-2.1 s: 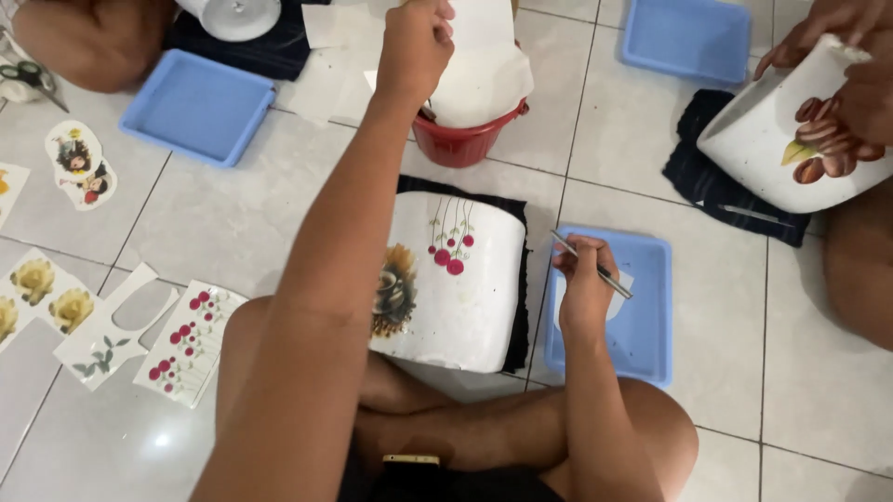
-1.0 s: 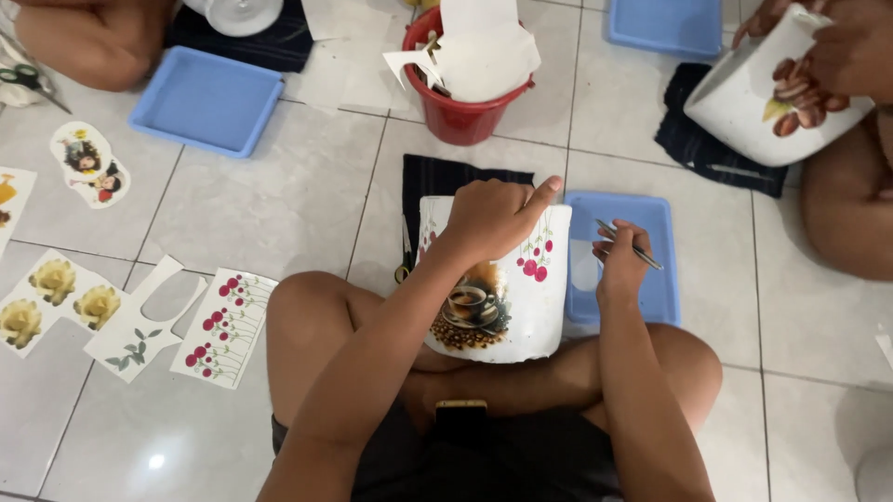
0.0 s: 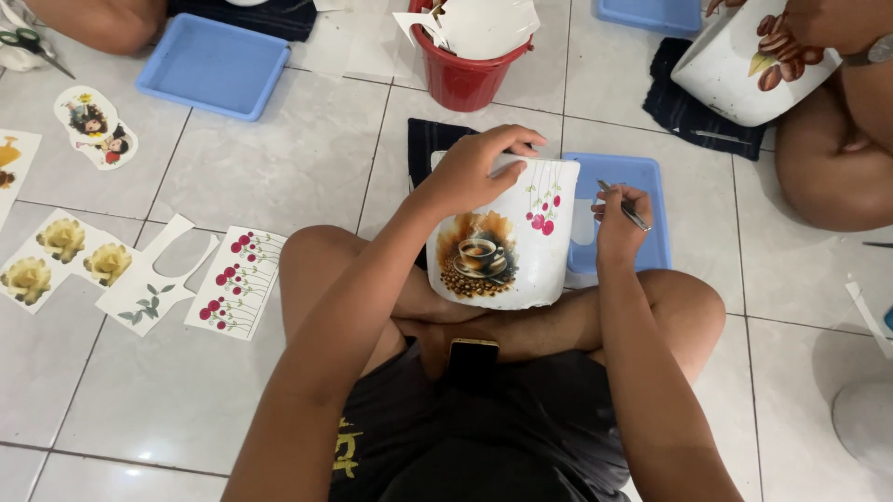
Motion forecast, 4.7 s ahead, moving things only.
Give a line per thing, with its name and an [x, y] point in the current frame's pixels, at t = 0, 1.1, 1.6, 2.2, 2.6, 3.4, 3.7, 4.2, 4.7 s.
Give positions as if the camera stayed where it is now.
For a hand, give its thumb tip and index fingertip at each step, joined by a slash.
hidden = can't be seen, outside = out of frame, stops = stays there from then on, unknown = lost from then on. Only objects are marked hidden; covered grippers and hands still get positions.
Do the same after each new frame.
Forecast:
silver and black craft knife: [624, 205] [582, 223] [585, 223] [586, 220] [578, 219] [585, 200] [572, 222] [571, 211] [594, 196]
left hand: [515, 169]/[539, 146] [526, 170]/[546, 143] [522, 175]/[547, 148] [531, 157]/[546, 151] [524, 153]/[546, 150] [528, 166]/[546, 150] [535, 164]/[546, 152] [529, 163]/[546, 151] [540, 158]/[544, 153]
right hand: [617, 191]/[615, 191] [558, 204]/[565, 201] [566, 202]/[571, 197] [570, 198]/[571, 195] [561, 197]/[563, 196] [565, 178]/[568, 174] [553, 203]/[560, 197] [552, 191]/[558, 186] [576, 173]/[578, 172]

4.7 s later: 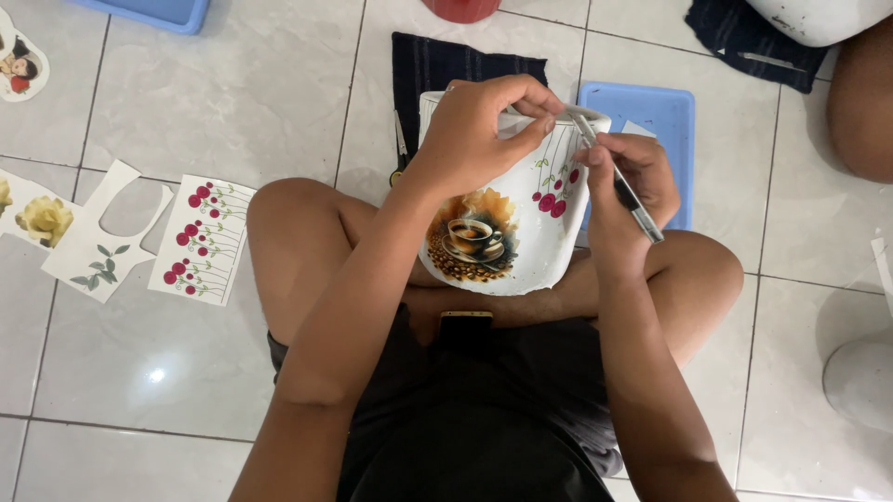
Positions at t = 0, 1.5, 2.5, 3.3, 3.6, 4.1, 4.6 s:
white pot with coffee cup and red flower decals: [504, 197] [495, 143] [499, 138] [499, 141] [492, 139] stops
silver and black craft knife: [618, 177] [642, 128] [622, 109] [625, 98] [593, 75] [590, 70] [604, 50]
left hand: [553, 124]/[559, 117] outside outside outside/[554, 34] outside/[541, 29] stops
right hand: [598, 146]/[601, 144] [638, 99]/[626, 105] [610, 76]/[593, 57] [623, 63]/[603, 55] [578, 47]/[575, 37] [574, 37]/[567, 35] [580, 20]/[567, 26]

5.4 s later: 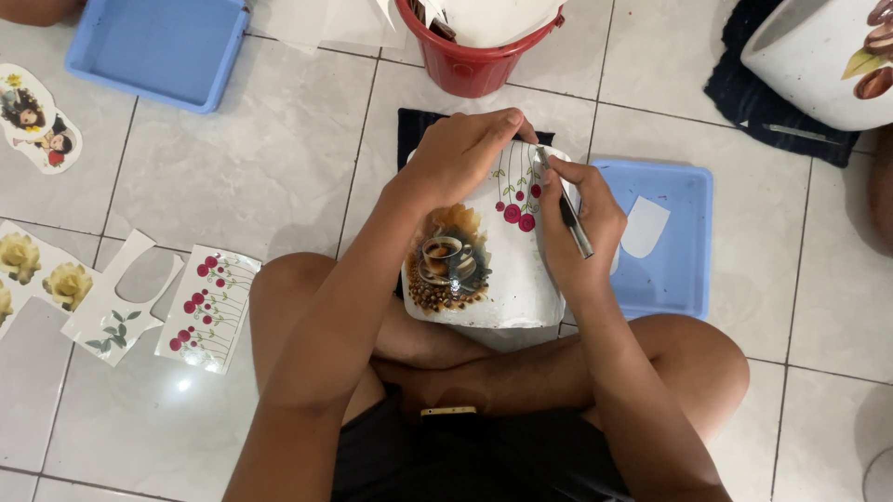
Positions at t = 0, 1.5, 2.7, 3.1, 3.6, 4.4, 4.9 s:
silver and black craft knife: [564, 204] [580, 199] [557, 206] [552, 209] [552, 215] [549, 220] [562, 210]
left hand: [515, 118]/[527, 149] [513, 105]/[540, 147] [535, 127]/[536, 148] [533, 122]/[530, 148] [534, 119]/[530, 148] [524, 137]/[523, 146] [507, 149]/[512, 140]
right hand: [555, 173]/[551, 164] [567, 168]/[566, 160] [544, 181]/[550, 172] [539, 189]/[545, 174] [539, 196]/[546, 178] [535, 202]/[536, 188] [537, 201]/[535, 180]

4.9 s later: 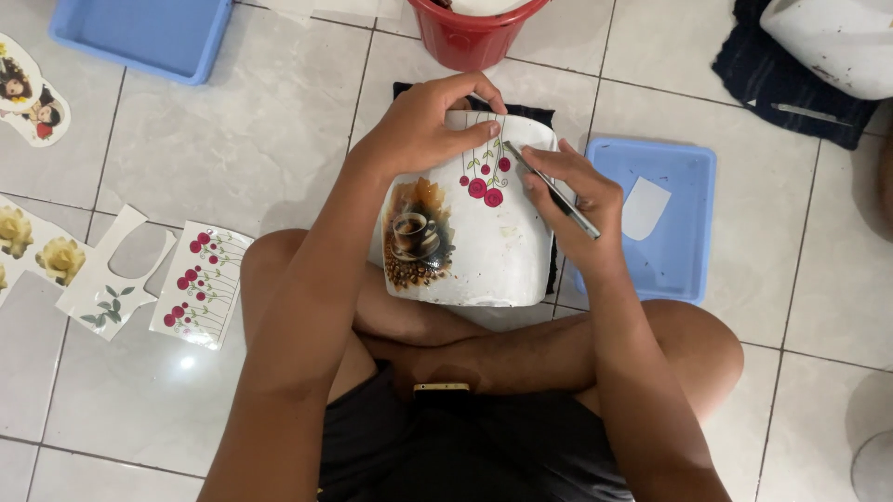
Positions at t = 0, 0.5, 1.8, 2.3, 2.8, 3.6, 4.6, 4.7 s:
silver and black craft knife: [551, 190] [562, 182] [552, 200] [578, 174] [571, 174] [576, 173] [579, 157] [580, 157]
right hand: [526, 180]/[524, 158] [534, 177]/[533, 155] [529, 189]/[524, 174] [551, 155]/[548, 154] [545, 151]/[547, 168] [544, 153]/[550, 168] [548, 147]/[554, 161] [549, 147]/[553, 160]

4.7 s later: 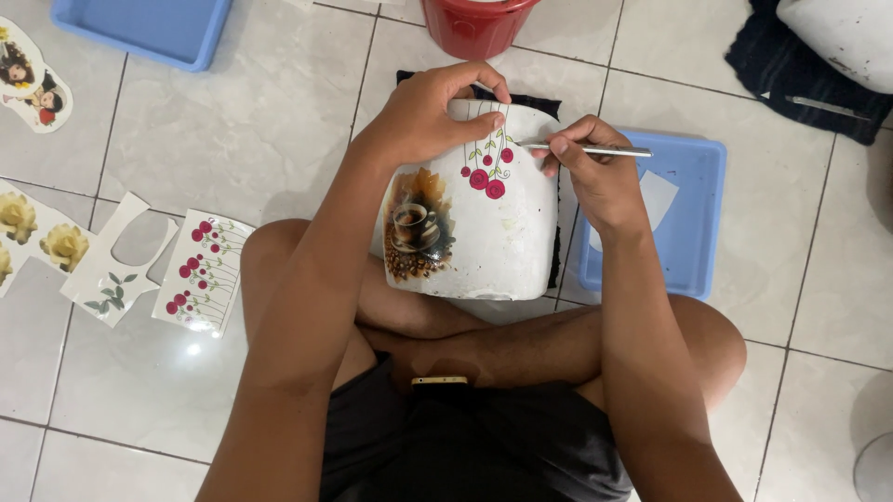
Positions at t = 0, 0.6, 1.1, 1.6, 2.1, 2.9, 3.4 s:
silver and black craft knife: [585, 148] [584, 168] [572, 173] [570, 174] [548, 194] [542, 204] [569, 178]
right hand: [553, 137]/[557, 151] [555, 146]/[550, 142] [539, 154]/[539, 147] [538, 154]/[539, 146] [530, 167]/[531, 161] [525, 177]/[528, 169] [538, 169]/[537, 154]

